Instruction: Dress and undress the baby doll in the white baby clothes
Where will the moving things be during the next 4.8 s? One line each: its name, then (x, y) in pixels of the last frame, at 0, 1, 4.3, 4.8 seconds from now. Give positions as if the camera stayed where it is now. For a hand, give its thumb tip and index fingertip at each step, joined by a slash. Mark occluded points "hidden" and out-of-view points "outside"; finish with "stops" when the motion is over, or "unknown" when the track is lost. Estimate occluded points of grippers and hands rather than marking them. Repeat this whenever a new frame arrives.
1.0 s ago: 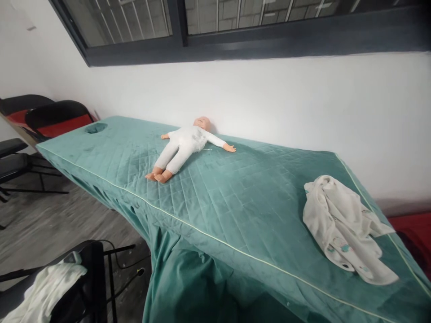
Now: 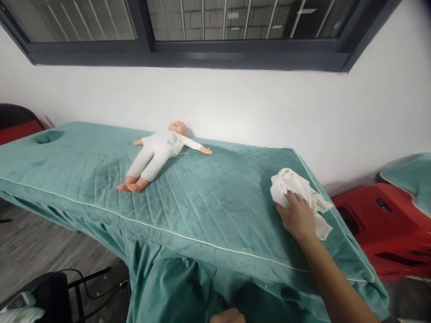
white printed baby shirt: (296, 193) (209, 227) (242, 262) (247, 265)
white printed baby pants: (322, 229) (322, 229) hidden outside
left hand: (203, 167)/(198, 156) (195, 225)/(194, 206) (245, 227)/(229, 236) (267, 244)/(244, 240)
right hand: (278, 205)/(284, 197) (214, 282)/(214, 271) unknown

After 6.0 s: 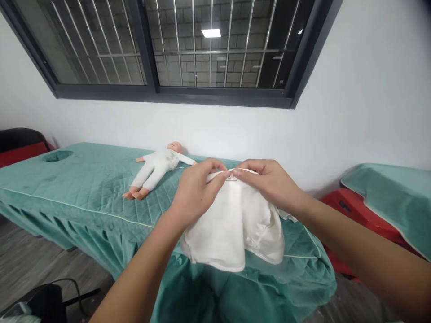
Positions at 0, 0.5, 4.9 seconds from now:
white printed baby shirt: (230, 222) (233, 212) (247, 193)
left hand: (226, 173)/(224, 175) (236, 176)/(232, 182) unknown

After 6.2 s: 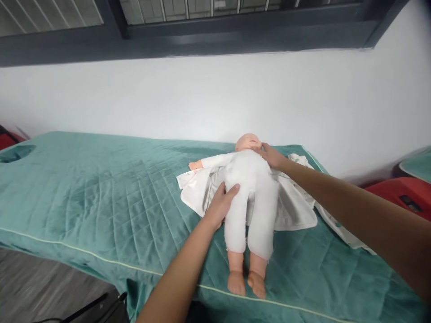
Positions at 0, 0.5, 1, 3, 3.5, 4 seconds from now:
baby doll with white cloth body: (251, 179) (250, 187) (253, 186) (253, 182) (248, 181) (243, 173)
white printed baby shirt: (288, 205) (218, 198) (222, 197) (219, 200) (218, 177) (230, 179)
left hand: (238, 186)/(237, 182) (212, 178)/(209, 173) (202, 173)/(204, 173) (215, 165)/(214, 164) (236, 149)/(237, 154) (257, 181)/(257, 175)
right hand: (252, 147)/(256, 149) (216, 163)/(217, 155) (208, 165)/(215, 164) unknown

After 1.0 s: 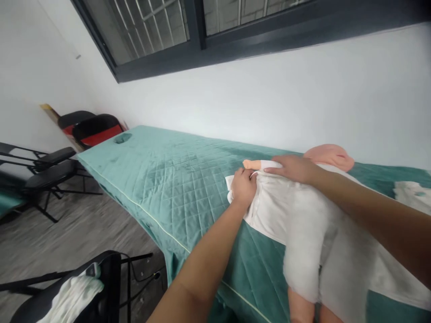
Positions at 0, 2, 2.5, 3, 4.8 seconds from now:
baby doll with white cloth body: (326, 206) (324, 201) (318, 199) (314, 187) (295, 206)
white printed baby shirt: (273, 206) (268, 208) (273, 184) (287, 190) (352, 223)
left hand: (255, 175)/(256, 175) (272, 169)/(270, 168) (309, 157)/(307, 163) (337, 203)/(337, 195) (365, 187)/(374, 181)

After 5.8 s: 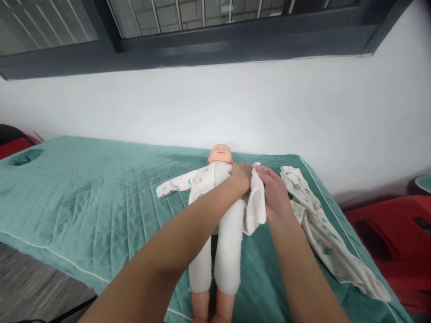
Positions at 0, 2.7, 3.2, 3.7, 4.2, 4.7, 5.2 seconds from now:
baby doll with white cloth body: (218, 196) (218, 205) (220, 192) (220, 186) stops
white printed baby shirt: (219, 184) (219, 198) (220, 187) (220, 180) (220, 181) (219, 183) (245, 190)
left hand: (251, 182)/(251, 175) (181, 203)/(182, 199) (200, 169)/(208, 169) (196, 179)/(196, 174) (192, 213)/(191, 207) (186, 210)/(184, 203) (176, 196)/(175, 196)

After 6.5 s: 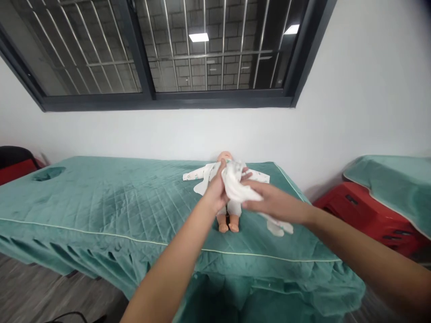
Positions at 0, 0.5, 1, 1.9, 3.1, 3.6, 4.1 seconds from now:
white printed baby pants: (244, 190) (220, 187) (225, 226) (235, 216) (227, 213) (217, 216) (223, 223)
left hand: (227, 162)/(244, 168) (232, 159)/(237, 156) (232, 152)/(223, 138) (222, 160)/(222, 158) (228, 197)/(228, 190) (220, 194)/(223, 192) (226, 206)/(227, 202)
right hand: (245, 198)/(237, 188) (232, 157)/(230, 132) (231, 160)/(237, 165) (248, 194)/(248, 189) (228, 179)/(225, 181) (219, 198)/(214, 193) (230, 208)/(225, 204)

